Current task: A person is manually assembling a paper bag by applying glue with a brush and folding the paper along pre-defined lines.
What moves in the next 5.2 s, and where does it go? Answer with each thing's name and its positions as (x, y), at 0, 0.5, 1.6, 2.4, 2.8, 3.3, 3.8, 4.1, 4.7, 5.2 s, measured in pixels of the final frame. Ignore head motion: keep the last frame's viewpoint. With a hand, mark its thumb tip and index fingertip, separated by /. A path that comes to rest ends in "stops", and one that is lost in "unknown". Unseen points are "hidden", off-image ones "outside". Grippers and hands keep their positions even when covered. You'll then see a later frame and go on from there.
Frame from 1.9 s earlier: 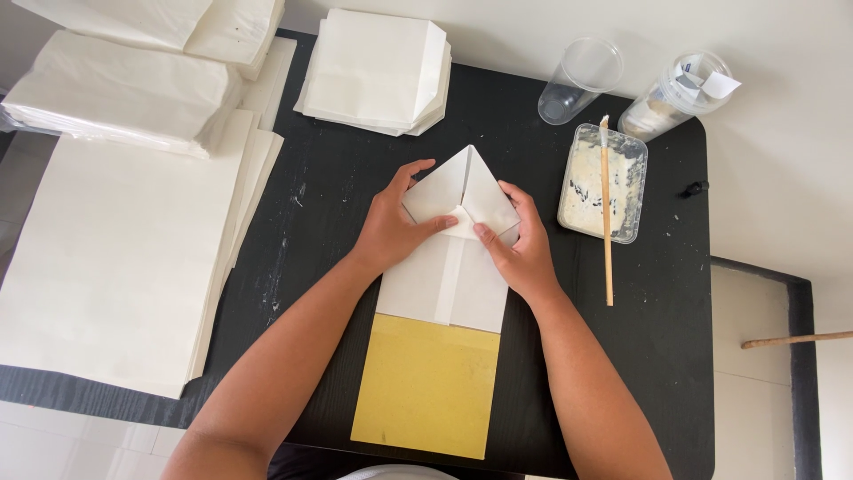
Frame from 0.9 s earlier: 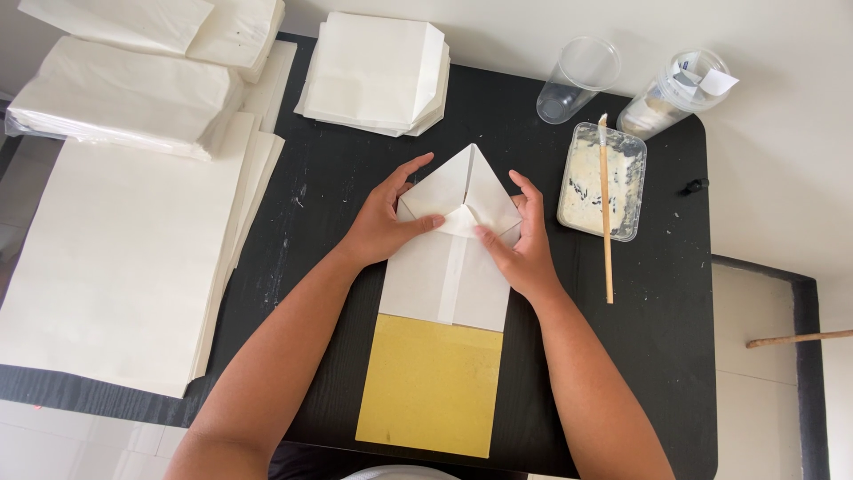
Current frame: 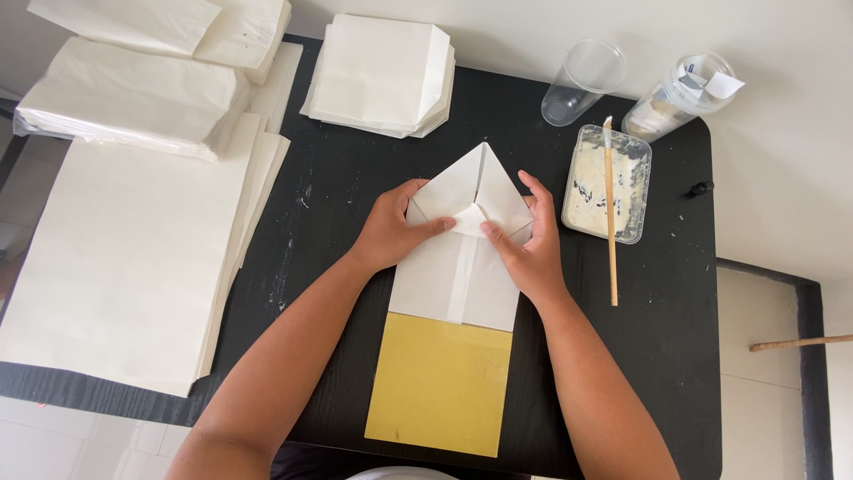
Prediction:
white paper bag with yellow card insert: (454, 299) (464, 324) (475, 334) (476, 337) (472, 330) (472, 330) (466, 338) (468, 335) (474, 323) (471, 308)
left hand: (455, 222)/(443, 191) (463, 221)/(458, 220) (444, 210)/(450, 202) (464, 227)/(477, 215) (465, 230)/(481, 217) (465, 237)/(468, 189) (460, 222)/(468, 210) (451, 218)/(454, 211) (446, 210)/(449, 201) (463, 242)/(460, 222)
right hand: (486, 223)/(526, 171) (461, 231)/(505, 189) (461, 240)/(497, 190) (459, 242)/(494, 189) (467, 233)/(504, 187) (471, 230)/(502, 193) (451, 248)/(481, 195) (453, 244)/(482, 191) (470, 231)/(502, 186) (513, 201)/(513, 208)

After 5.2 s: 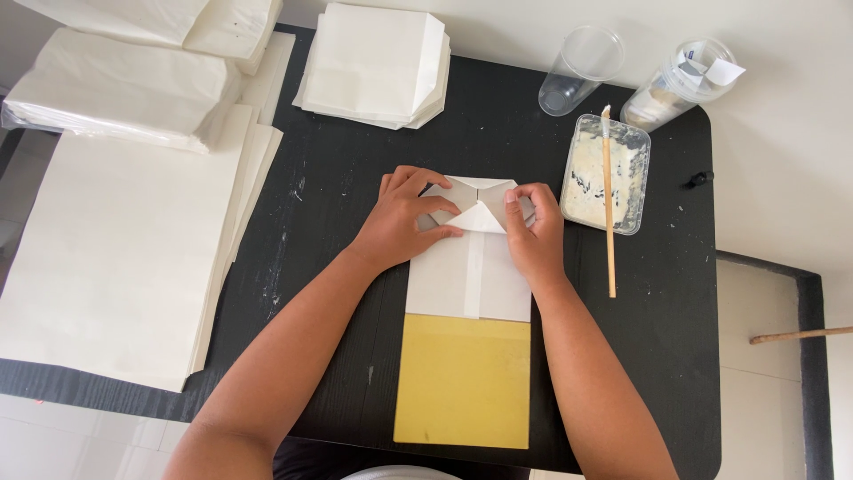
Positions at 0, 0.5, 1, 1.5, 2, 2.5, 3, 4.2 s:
white paper bag with yellow card insert: (468, 300) (453, 281) stops
wooden-handled glue brush: (609, 201) (609, 201) (612, 200) (635, 201) (762, 193) (717, 179) (713, 154) (734, 150)
left hand: (459, 233)/(456, 213) (443, 213)/(445, 207) stops
right hand: (510, 191)/(510, 198) (467, 218)/(472, 201) (606, 190)/(638, 183) (637, 192)/(620, 172) (688, 161)/(674, 156) (628, 165)/(629, 171) (617, 172)/(620, 179) (643, 168)/(634, 169)

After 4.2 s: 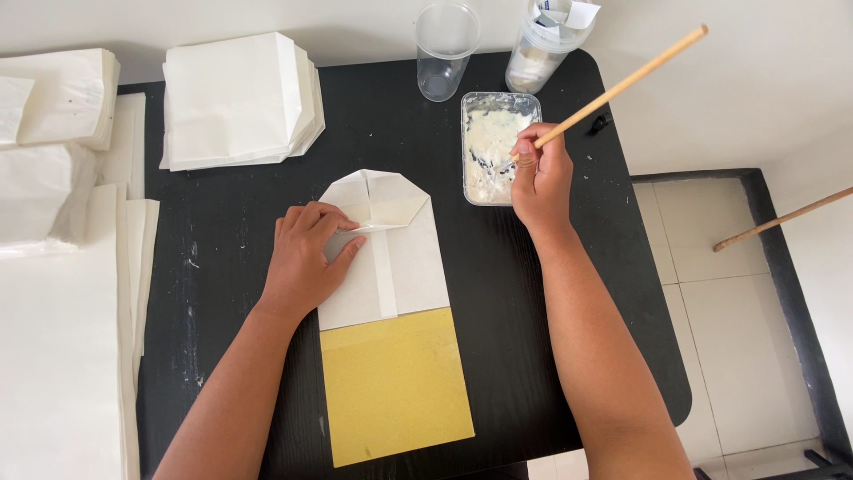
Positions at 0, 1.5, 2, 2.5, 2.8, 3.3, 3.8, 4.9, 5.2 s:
wooden-handled glue brush: (604, 97) (490, 158) (465, 175) (468, 171) (467, 176) (469, 190) (467, 188) (466, 173) (469, 192)
left hand: (356, 240)/(354, 228) (369, 248)/(361, 241) (389, 249)/(315, 191) (393, 252)/(317, 190) stops
right hand: (529, 137)/(524, 139) (414, 197)/(422, 188) (387, 218)/(393, 211) (388, 219)/(396, 215) (388, 223)/(395, 219) (386, 227)/(390, 222) (388, 231)/(391, 227) (398, 229)/(398, 223) (387, 225)/(390, 219)

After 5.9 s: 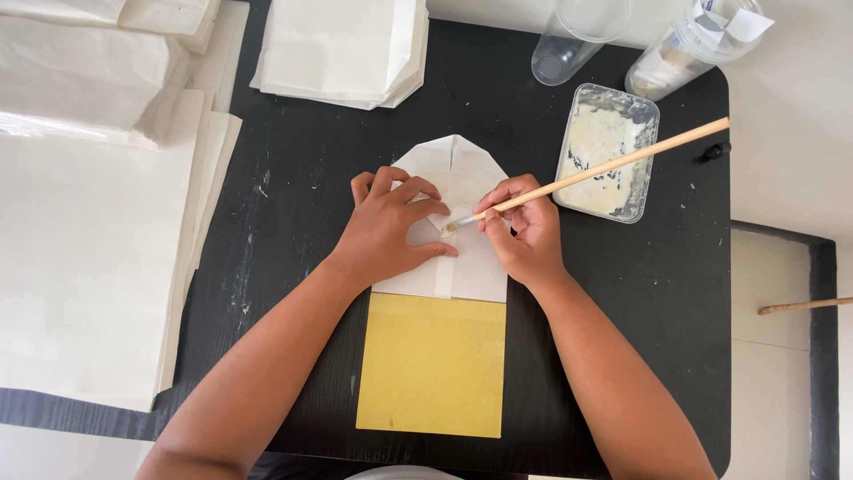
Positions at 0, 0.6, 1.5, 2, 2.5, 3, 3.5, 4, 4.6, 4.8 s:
wooden-handled glue brush: (588, 173) (584, 172) (595, 152) (606, 169) (625, 171) (597, 192) (568, 199) (587, 191) (613, 190) (588, 203)
left hand: (457, 256)/(446, 218) (453, 254)/(445, 219) (454, 255)/(443, 218) (454, 255)/(443, 216) (454, 253)/(445, 216) (451, 258)/(436, 170) (455, 257)/(446, 205) (454, 255)/(443, 213) stops
right hand: (487, 210)/(493, 202) (488, 211)/(494, 203) (507, 186)/(519, 186) (500, 198)/(516, 192) (514, 196)/(527, 185) (486, 202)/(495, 195) (471, 212)/(473, 210) (487, 208)/(483, 208) (512, 197)/(507, 199) (485, 218)/(483, 217)

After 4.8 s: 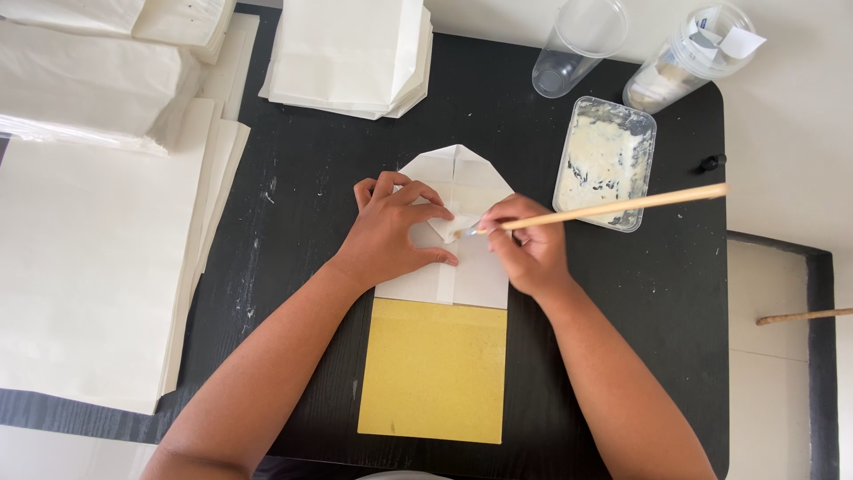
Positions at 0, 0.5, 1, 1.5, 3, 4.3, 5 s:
wooden-handled glue brush: (589, 211) (577, 218) (588, 214) (671, 230) (604, 193) stops
left hand: (458, 261)/(448, 219) (457, 262)/(447, 220) (456, 262)/(446, 220) (454, 263)/(447, 220) (447, 251)/(453, 212) (433, 211)/(449, 196) (425, 212)/(414, 206)
right hand: (489, 225)/(487, 224) (478, 228)/(475, 226) (486, 224)/(485, 224) (620, 163)/(595, 163) (646, 170)/(606, 135) (466, 210)/(462, 203) (470, 218)/(469, 212)

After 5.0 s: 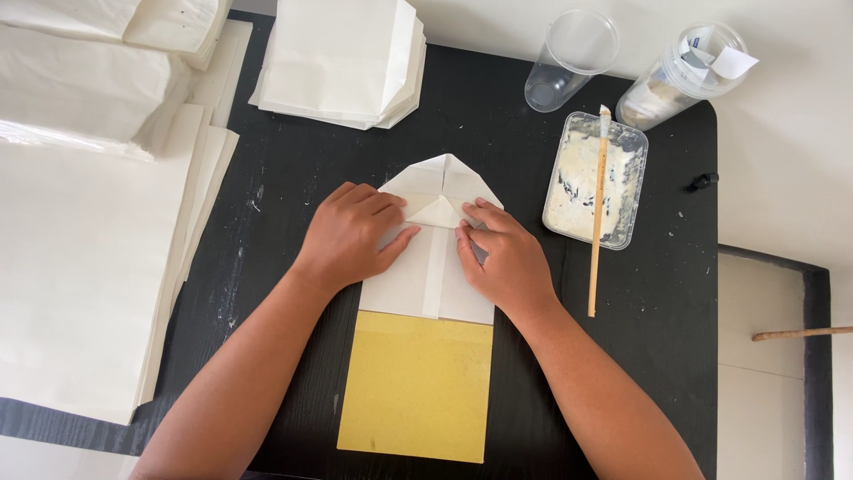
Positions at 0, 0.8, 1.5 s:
left hand: (414, 226)/(403, 219) (441, 254)/(435, 208) (444, 279)/(446, 219)

